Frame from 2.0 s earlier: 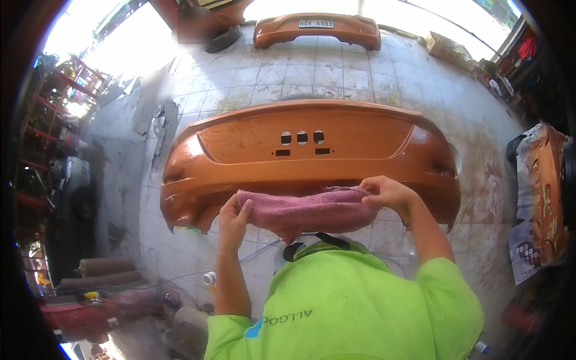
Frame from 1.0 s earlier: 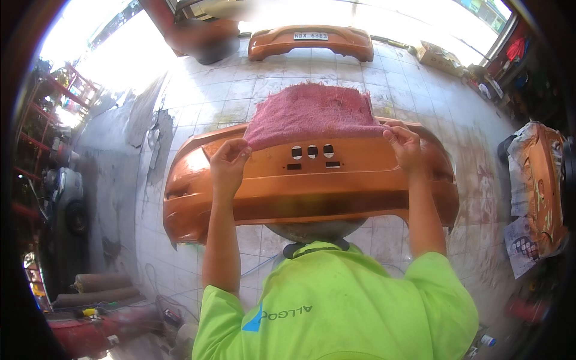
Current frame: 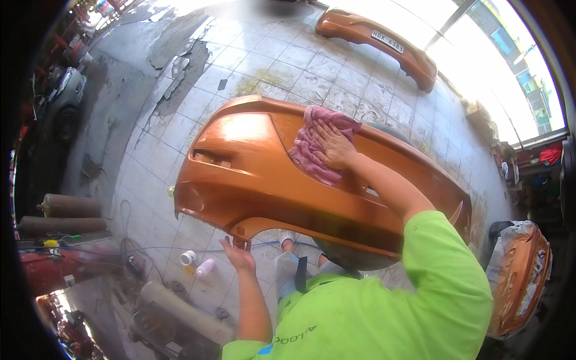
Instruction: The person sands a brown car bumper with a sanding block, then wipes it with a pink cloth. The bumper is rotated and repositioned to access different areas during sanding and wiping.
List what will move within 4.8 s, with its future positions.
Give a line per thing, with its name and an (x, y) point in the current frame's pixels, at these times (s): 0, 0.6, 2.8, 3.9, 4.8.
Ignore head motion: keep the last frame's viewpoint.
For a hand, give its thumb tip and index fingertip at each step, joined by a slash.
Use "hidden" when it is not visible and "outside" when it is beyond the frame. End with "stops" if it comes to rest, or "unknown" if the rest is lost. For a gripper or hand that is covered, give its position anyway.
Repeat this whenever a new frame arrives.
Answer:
pink cloth: (324, 144) (284, 151) (427, 183) (273, 120) (208, 132)
left hand: (220, 239)/(229, 232) (217, 231)/(227, 223) (216, 222)/(219, 224) (198, 187)/(202, 188) (197, 186)/(208, 187)
right hand: (315, 152)/(311, 127) (267, 168)/(276, 140) (435, 169)/(435, 174) (248, 121)/(259, 105) (206, 148)/(210, 137)

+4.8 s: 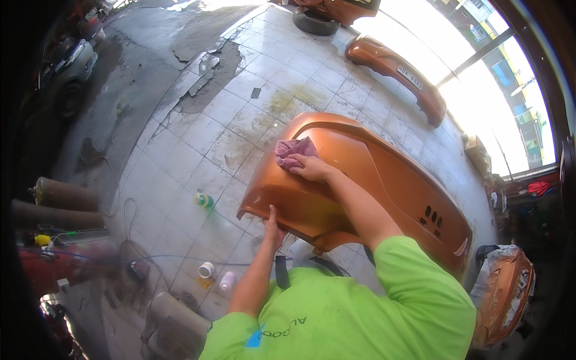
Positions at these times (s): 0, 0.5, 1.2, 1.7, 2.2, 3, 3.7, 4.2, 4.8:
pink cloth: (295, 153) (313, 159) (401, 218) (322, 184) (256, 201) (322, 238) (261, 192) (277, 168) (374, 127)
left hand: (273, 206)/(273, 205) (277, 205)/(277, 207) (238, 212)/(254, 208) (226, 205)/(250, 200) (223, 208)/(249, 203) (221, 203)/(245, 200) (228, 198)/(257, 202) (244, 207)/(264, 222) (256, 219)/(266, 227)
right hand: (294, 169)/(293, 157) (284, 158)/(289, 153) (394, 236)/(400, 216) (300, 201)/(310, 177) (245, 220)/(244, 202) (312, 240)/(317, 235) (244, 216)/(245, 200) (268, 176)/(274, 175) (359, 117)/(368, 127)

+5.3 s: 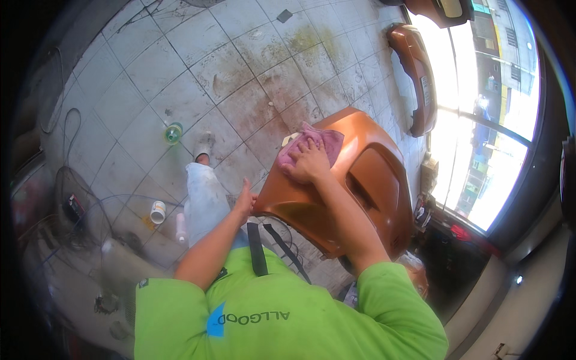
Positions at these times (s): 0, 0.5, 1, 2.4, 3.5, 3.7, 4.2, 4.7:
pink cloth: (311, 151) (357, 222) (372, 210) (363, 143) (369, 256) (370, 262) (358, 269) (379, 270)
left hand: (244, 178)/(266, 199) (237, 168)/(257, 183) (247, 173)/(257, 193) (236, 157)/(241, 176) (306, 261)/(300, 257) (320, 260)/(312, 259) (344, 261)/(336, 257) (353, 269)/(348, 263)
right hand: (285, 165)/(293, 152) (337, 220)/(356, 210) (354, 198)/(371, 191) (349, 146)/(360, 135) (384, 254)/(376, 256) (382, 263)/(373, 264) (366, 273)/(355, 273) (381, 269)/(384, 267)

